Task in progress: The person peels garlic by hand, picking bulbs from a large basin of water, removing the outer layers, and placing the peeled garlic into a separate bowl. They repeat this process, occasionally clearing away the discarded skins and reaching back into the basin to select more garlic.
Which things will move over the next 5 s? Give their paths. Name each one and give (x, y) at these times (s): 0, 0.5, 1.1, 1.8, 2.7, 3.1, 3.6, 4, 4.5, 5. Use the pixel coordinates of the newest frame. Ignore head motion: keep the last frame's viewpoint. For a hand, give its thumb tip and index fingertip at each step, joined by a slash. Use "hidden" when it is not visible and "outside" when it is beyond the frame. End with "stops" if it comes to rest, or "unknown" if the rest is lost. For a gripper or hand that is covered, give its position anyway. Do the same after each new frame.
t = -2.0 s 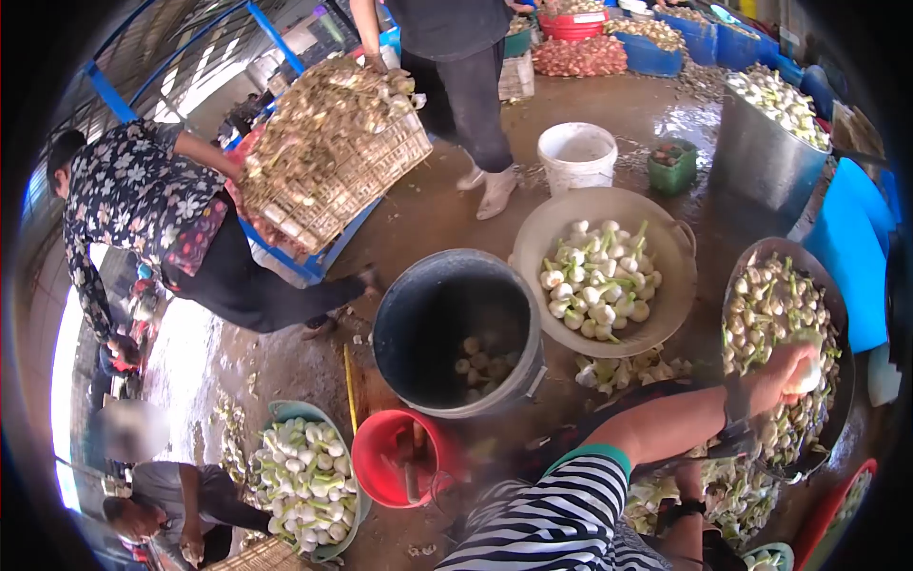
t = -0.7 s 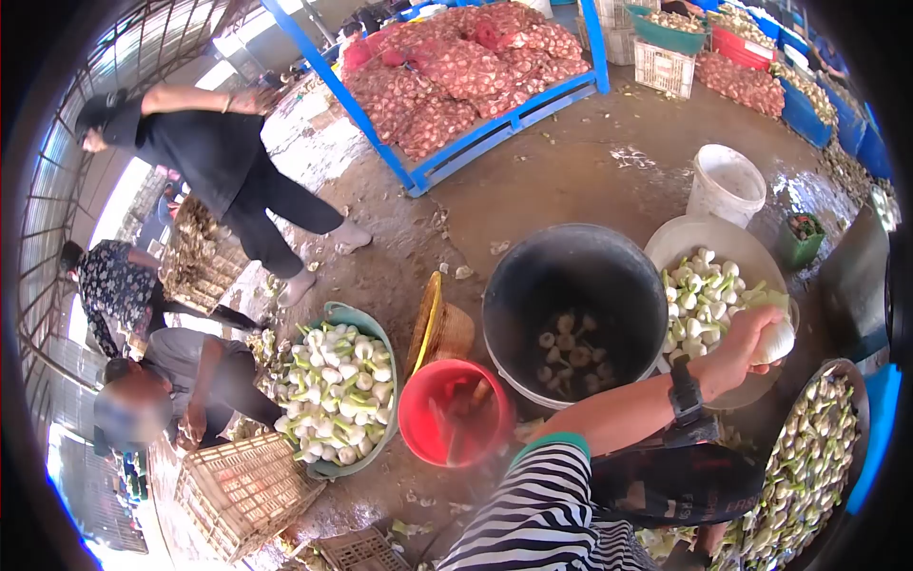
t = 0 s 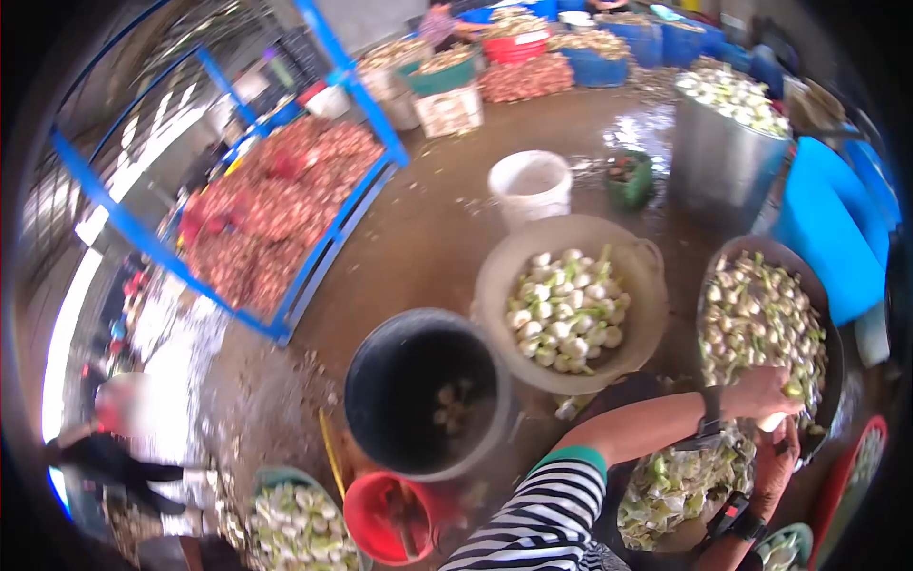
garlic bulb with green stem: (773, 414) (770, 409) (759, 423) (726, 352) (730, 363) (730, 365) (710, 347) (555, 255) stops
left hand: (795, 410)/(775, 397) (795, 392)/(785, 367) (786, 388)/(796, 378) (773, 324)/(786, 339) (784, 354)/(794, 351) (783, 371)/(792, 359) (767, 339)/(782, 347) (713, 261)/(722, 281) (772, 362)/(771, 368) (771, 416)/(779, 398)
right hand: (787, 433)/(785, 409) (786, 419)/(788, 412) (792, 404)/(791, 391) (717, 480)/(721, 460) (781, 418)/(786, 408) (784, 416)/(781, 408) (763, 418)/(761, 416) (748, 424)/(747, 408) (758, 416)/(768, 416) (788, 416)/(787, 403)

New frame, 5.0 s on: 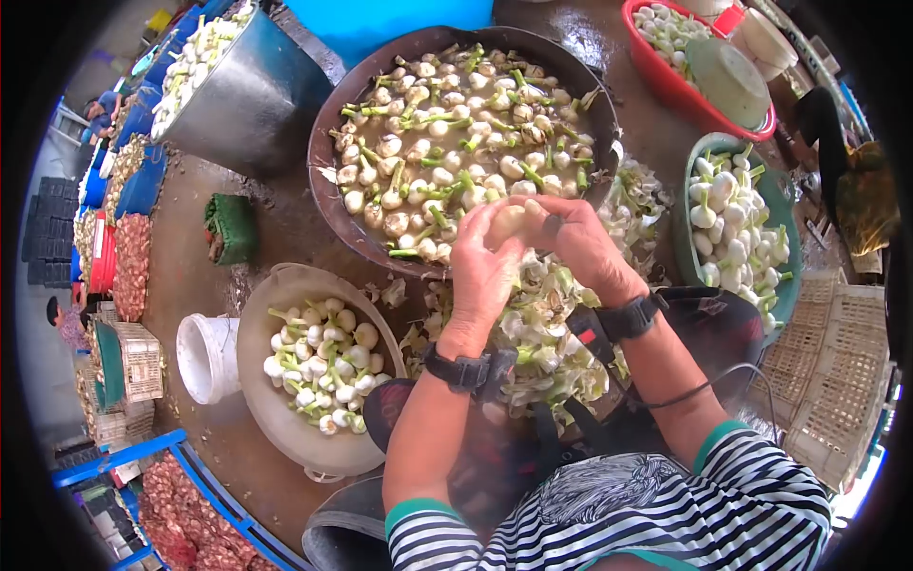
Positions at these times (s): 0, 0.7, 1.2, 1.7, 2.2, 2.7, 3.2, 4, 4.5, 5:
garlic bulb with green stem: (509, 224) (511, 236) (480, 241) (501, 245) (521, 243) (527, 232) (510, 249) (467, 273) (437, 266) (460, 250)
left hand: (517, 231)/(500, 200) (521, 249)/(500, 225) (446, 245)/(469, 208) (490, 252)/(504, 264) (515, 268)/(525, 222) (478, 244)/(514, 232) (485, 236)/(488, 220) (452, 235)/(463, 232) (410, 228)/(418, 216) (443, 214)/(448, 202)
right hand: (530, 216)/(511, 203) (558, 250)/(540, 239) (588, 290)/(577, 280) (547, 266)/(536, 263) (560, 232)/(543, 233) (575, 211)/(554, 191) (502, 237)/(496, 238) (525, 187)/(512, 194) (563, 236)/(551, 231) (539, 193)/(529, 191)

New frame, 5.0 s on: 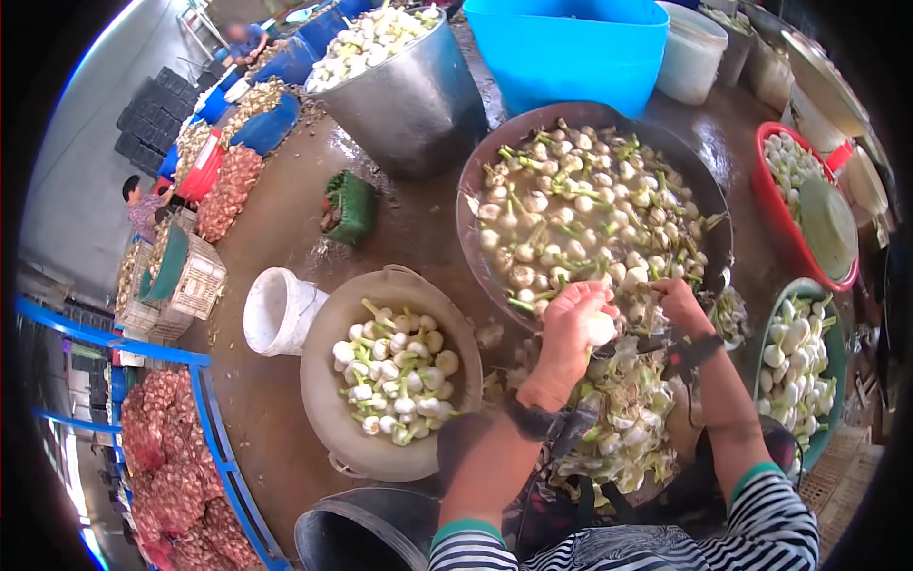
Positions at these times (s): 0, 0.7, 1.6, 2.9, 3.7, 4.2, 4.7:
garlic bulb with green stem: hidden (638, 327) (656, 329) (626, 380) (644, 360) (620, 332) (638, 348)
left hand: (598, 294)/(602, 285) (652, 344)/(636, 301) (646, 313)/(655, 325) (644, 344)/(654, 315) (650, 372)/(631, 313) (614, 354)/(582, 264) (635, 356)/(641, 297)
right hand: (657, 297)/(648, 292) (667, 306)/(661, 287) (669, 346)/(681, 307) (675, 359)/(674, 345) (678, 348)/(668, 332) (638, 364)/(626, 346) (693, 299)/(680, 297)

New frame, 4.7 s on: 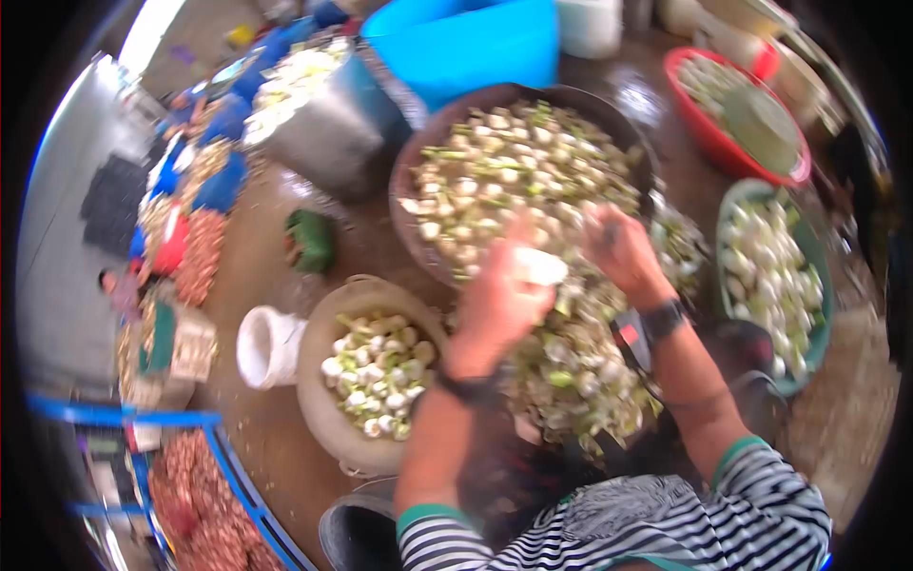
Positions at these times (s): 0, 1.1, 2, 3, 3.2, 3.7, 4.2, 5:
garlic bulb with green stem: hidden (537, 246) (530, 262) (546, 256) (538, 260) (543, 271) (506, 258) hidden
left hand: (540, 276)/(522, 222) (550, 265)/(529, 231) (557, 279)/(526, 241) (547, 254)/(530, 237) (538, 247)/(535, 242) (533, 248)/(546, 242) (485, 239)/(516, 241) (376, 260)/(405, 238)
right hand: (598, 217)/(584, 219) (550, 234)/(529, 223) (553, 256)/(541, 254) (570, 255)/(548, 235) (555, 265)/(538, 258) (567, 294)/(554, 282) (599, 204)/(599, 205) (571, 226)/(566, 224)

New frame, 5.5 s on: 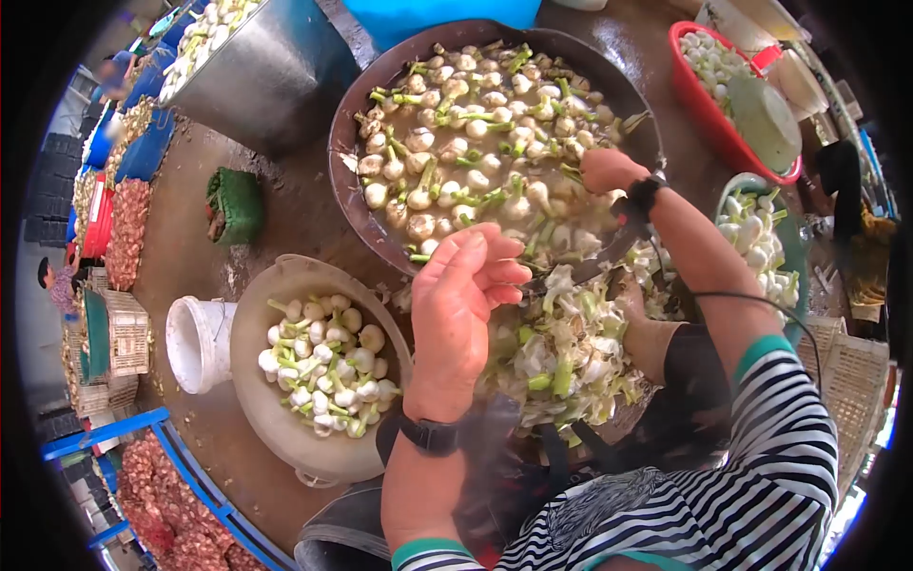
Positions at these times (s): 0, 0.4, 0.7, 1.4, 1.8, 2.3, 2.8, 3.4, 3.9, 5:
garlic bulb with green stem: hidden (554, 259) (553, 274) (579, 258) (532, 299) (521, 273) (512, 314) (501, 295) (477, 266) hidden
left hand: (467, 240)/(493, 230) (584, 277)/(544, 224) (570, 282)/(529, 228) (547, 243)/(540, 237) (496, 251)/(533, 256) (541, 241)/(534, 227) (437, 241)/(531, 205) (430, 235)/(509, 204) (419, 226)/(451, 220) (614, 330)/(610, 310)
right hand: (598, 186)/(595, 181) (591, 236)/(574, 212) (613, 280)/(578, 239) (607, 247)/(592, 234) (609, 252)/(591, 251) (574, 302)/(557, 289) (656, 308)/(625, 320) (560, 307)/(546, 293) (584, 344)/(562, 343) (667, 176)/(651, 156)

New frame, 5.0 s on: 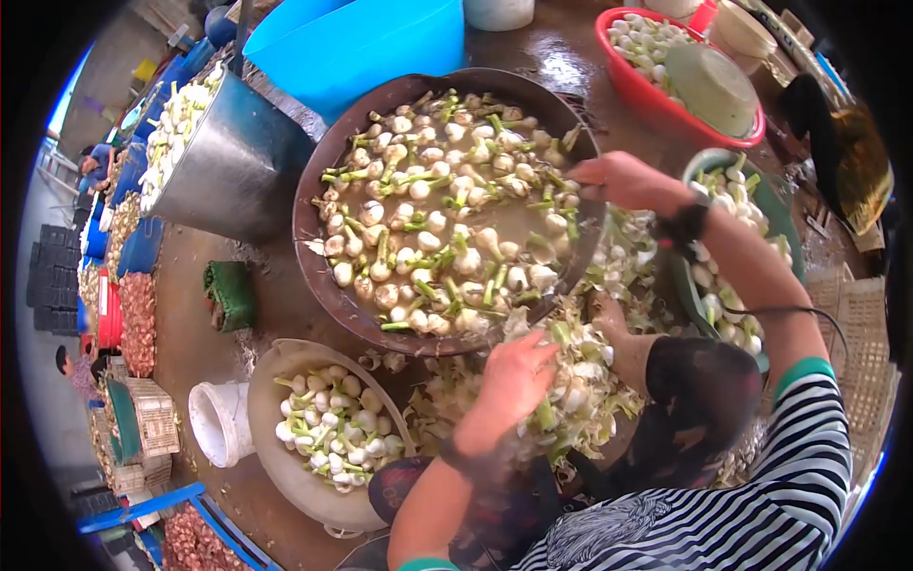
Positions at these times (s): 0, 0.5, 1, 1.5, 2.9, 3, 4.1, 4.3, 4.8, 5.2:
garlic bulb with green stem: hidden hidden (422, 215) (423, 314) (463, 303) (470, 312) (473, 327) (472, 330) (476, 333) (468, 358)
left hand: (559, 369)/(556, 349) (526, 359)/(520, 317) (484, 321)/(440, 281) (456, 310)/(411, 294) (462, 312)/(471, 289) (457, 323)/(471, 291) (479, 343)/(469, 303) (465, 355)/(473, 312) (487, 357)/(472, 304) (450, 386)/(466, 341)
right hand: (596, 195)/(575, 179) (430, 187)/(410, 185) (451, 204)/(438, 198) (421, 288)/(424, 275) (503, 302)/(485, 286) (524, 283)/(501, 275) (511, 340)/(498, 306) (521, 322)/(509, 315) (525, 320)/(501, 303) (550, 336)/(531, 327)

